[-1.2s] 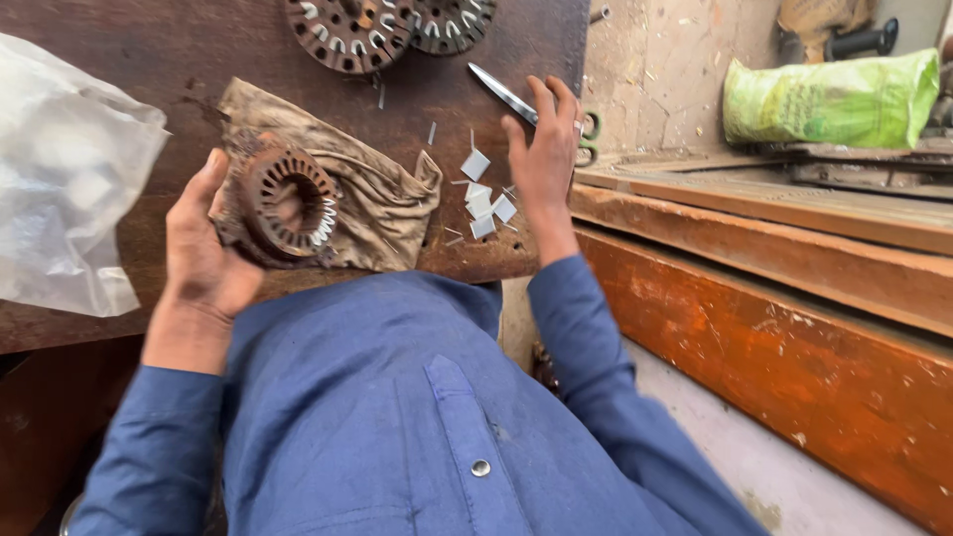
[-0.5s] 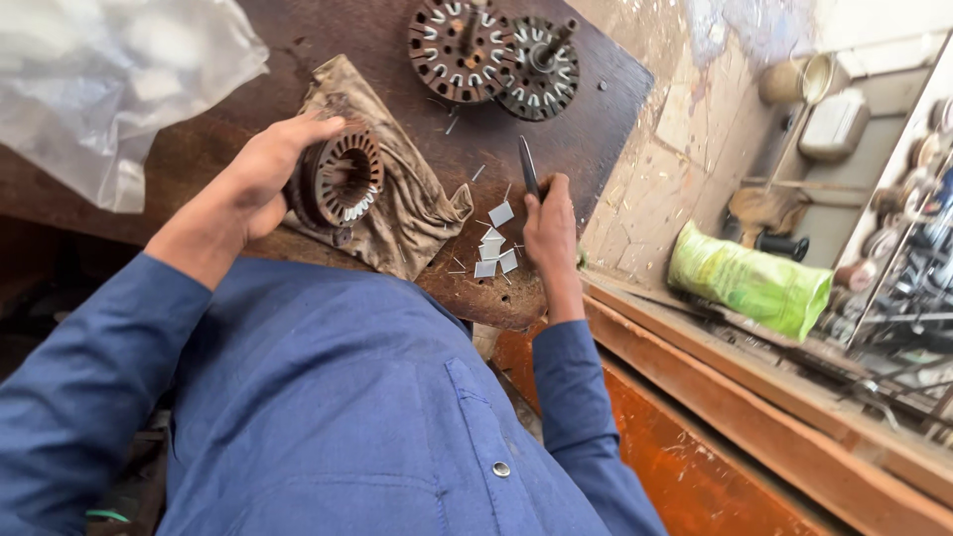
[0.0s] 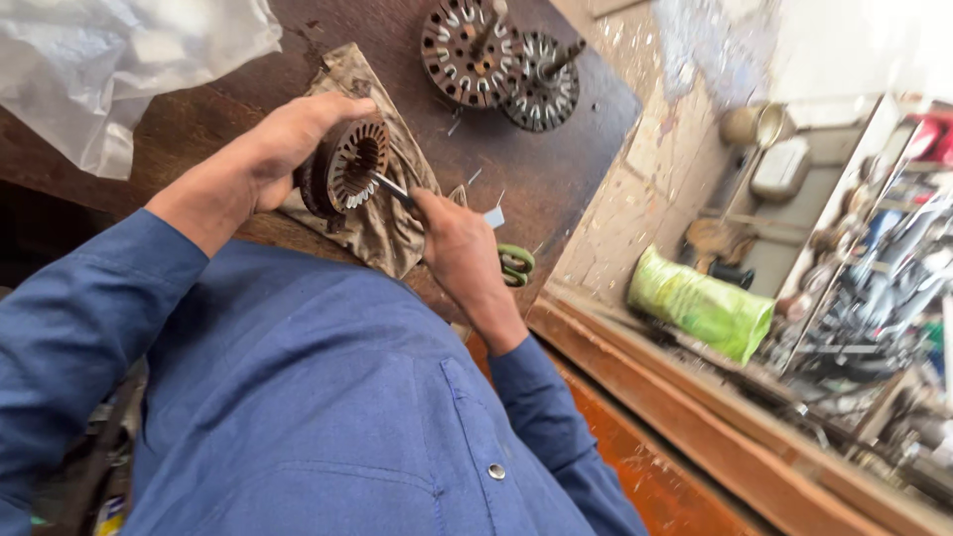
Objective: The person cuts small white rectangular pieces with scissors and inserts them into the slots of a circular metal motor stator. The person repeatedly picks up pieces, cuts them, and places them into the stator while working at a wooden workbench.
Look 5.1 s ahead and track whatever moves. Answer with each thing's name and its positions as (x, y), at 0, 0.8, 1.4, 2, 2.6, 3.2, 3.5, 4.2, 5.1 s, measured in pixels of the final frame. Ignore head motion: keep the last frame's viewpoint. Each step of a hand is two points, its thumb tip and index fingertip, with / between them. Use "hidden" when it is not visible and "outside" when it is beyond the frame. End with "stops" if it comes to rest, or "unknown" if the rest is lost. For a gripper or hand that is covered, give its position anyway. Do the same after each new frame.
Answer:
rusty circular motor stator: (348, 167) (354, 174) (353, 170) (349, 163) (329, 143) (342, 152) stops
green-handled scissors: (439, 223) (438, 230) (437, 234) (435, 236) (425, 234) (415, 234) (411, 231) (393, 244) (390, 245)
left hand: (367, 102)/(378, 122) (378, 116)/(386, 120) (371, 114)/(364, 99) (380, 105)/(393, 105) (337, 88)/(347, 79) (364, 131)/(361, 86) (358, 126)/(361, 92) (360, 126)/(361, 89) (365, 138)/(374, 104)
right hand: (430, 218)/(416, 193) (429, 229)/(418, 200) (418, 228)/(409, 210) (415, 228)/(404, 207) (388, 202)/(395, 223) (386, 195)/(389, 225) (391, 197)/(393, 223) (372, 196)/(371, 241) (369, 200)/(383, 234)

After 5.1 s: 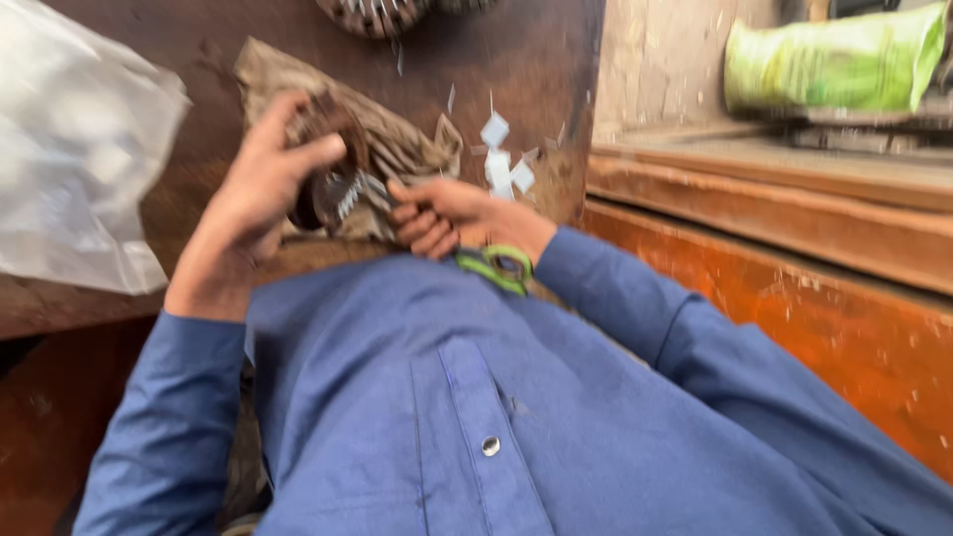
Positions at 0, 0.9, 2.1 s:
green-handled scissors: (424, 228) (579, 90) (605, 75)
small white insulation piece: (494, 130) hidden (408, 85)
left hand: (338, 145)/(330, 102) (306, 130)/(285, 90) (372, 80)/(370, 61)
right hand: (391, 189)/(421, 213) (517, 57)/(532, 53) (481, 118)/(482, 113)

